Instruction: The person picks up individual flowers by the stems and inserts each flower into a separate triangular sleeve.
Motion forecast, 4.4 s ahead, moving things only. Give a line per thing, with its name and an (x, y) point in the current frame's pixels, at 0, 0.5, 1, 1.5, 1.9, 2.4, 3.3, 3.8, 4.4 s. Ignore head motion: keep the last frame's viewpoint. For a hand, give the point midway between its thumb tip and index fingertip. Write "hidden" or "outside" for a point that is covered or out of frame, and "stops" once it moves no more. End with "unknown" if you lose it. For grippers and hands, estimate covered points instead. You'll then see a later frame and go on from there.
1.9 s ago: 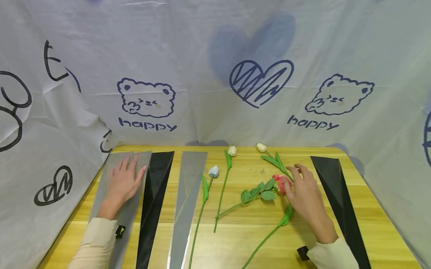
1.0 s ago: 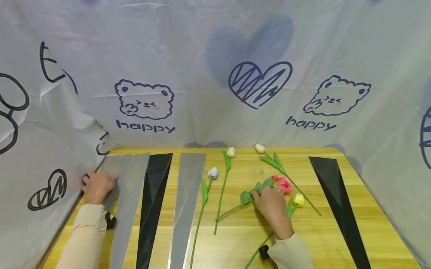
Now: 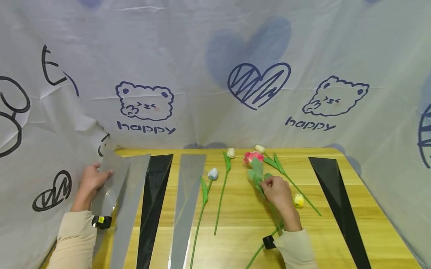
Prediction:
pink rose: (258, 176) (271, 151) (277, 148) (279, 141) (282, 141) (297, 139) (276, 142) (258, 146) (247, 151)
translucent gray triangular sleeve: (106, 200) (146, 182) (175, 179) (193, 193) (192, 189) (203, 181) (206, 179) stops
translucent gray triangular sleeve: (129, 204) (126, 202) (162, 228) (162, 171) (160, 181) stops
left hand: (113, 166) (146, 144) (174, 140) (198, 156) (201, 164) (207, 171) (210, 170) stops
right hand: (258, 183) (266, 160) (269, 157) (272, 151) (272, 147) (283, 141) (262, 146) (246, 151) (234, 156)

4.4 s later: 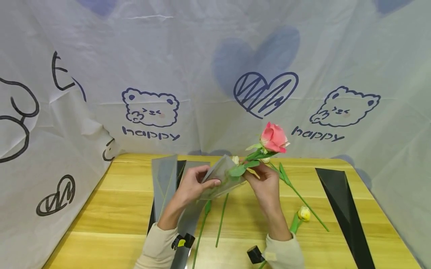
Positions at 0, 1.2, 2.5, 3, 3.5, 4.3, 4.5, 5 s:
pink rose: (252, 161) (257, 161) (248, 166) (249, 170) (242, 179) (235, 174) (230, 162) (230, 166)
translucent gray triangular sleeve: (210, 190) (214, 190) (214, 195) (213, 198) (215, 199) (211, 198) (208, 198) (208, 209)
left hand: (217, 179) (222, 185) (218, 188) (220, 192) (224, 192) (221, 185) (218, 174) (224, 171)
right hand: (239, 165) (249, 166) (260, 160) (253, 160) (247, 169) (252, 167) (251, 160) (240, 166)

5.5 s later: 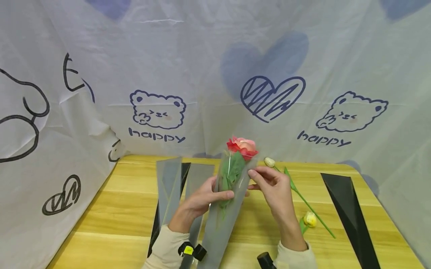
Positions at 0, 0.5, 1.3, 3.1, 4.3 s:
pink rose: (234, 169) (239, 181) (232, 195) (140, 190) (138, 188)
white tulip: (231, 213) (231, 213) (231, 213) (231, 213) (250, 194)
translucent gray triangular sleeve: (222, 213) (222, 217) (218, 218) (136, 210) (131, 213)
left hand: (235, 183) (238, 183) (240, 184) (151, 165) (170, 175)
right hand: (247, 170) (264, 158) (253, 174) (244, 179) (246, 194)

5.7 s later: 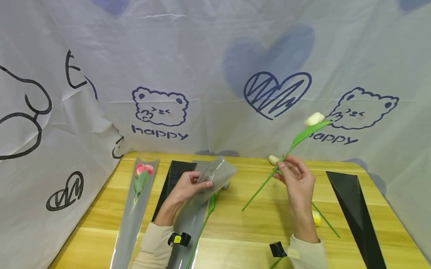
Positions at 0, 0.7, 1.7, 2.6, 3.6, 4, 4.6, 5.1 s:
white tulip: (285, 157) (310, 153) (263, 164) (247, 178) (250, 177) (247, 182) (241, 178) (240, 180)
translucent gray triangular sleeve: (195, 202) (207, 191) (209, 192) (214, 198) (219, 196) (221, 197) stops
left hand: (210, 181) (215, 185) (219, 182) (224, 191) (224, 192) (226, 193) (224, 188) (226, 189)
right hand: (277, 159) (294, 154) (253, 167) (239, 181) (243, 178) (241, 182) (259, 165) (259, 167)

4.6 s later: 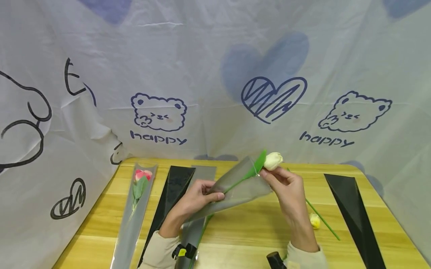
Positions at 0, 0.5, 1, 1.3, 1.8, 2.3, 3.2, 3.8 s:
white tulip: (240, 182) (239, 183) (234, 185) (232, 186) (228, 170) (239, 170) (241, 165) (244, 167)
translucent gray triangular sleeve: (222, 197) (222, 199) (217, 200) (217, 199) (211, 199) (229, 206) (232, 199) (243, 199)
left hand: (223, 192) (225, 192) (226, 191) (221, 193) (221, 183) (219, 183) (224, 165) (233, 169)
right hand: (257, 169) (257, 170) (249, 173) (254, 177) (250, 169) (253, 167) (252, 163) (259, 165)

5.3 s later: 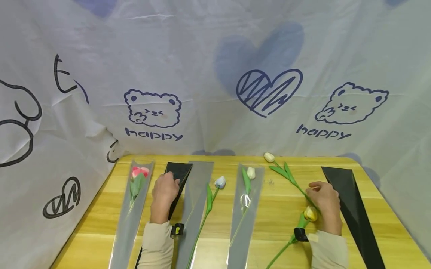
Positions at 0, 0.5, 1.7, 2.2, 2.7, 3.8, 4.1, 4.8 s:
white tulip: (296, 185) (294, 184) (304, 154) (285, 144) (291, 144) (283, 146) (271, 158) (262, 170)
black triangular sleeve: (172, 202) (166, 203) (174, 205) (184, 203) (191, 200) (213, 197) (218, 199) (218, 205)
left hand: (180, 175) (170, 186) (192, 169) (204, 172) (209, 177) (223, 185) (227, 184) (224, 195)
right hand: (303, 184) (296, 187) (301, 163) (278, 158) (279, 154) (261, 159) (248, 168) (243, 176)

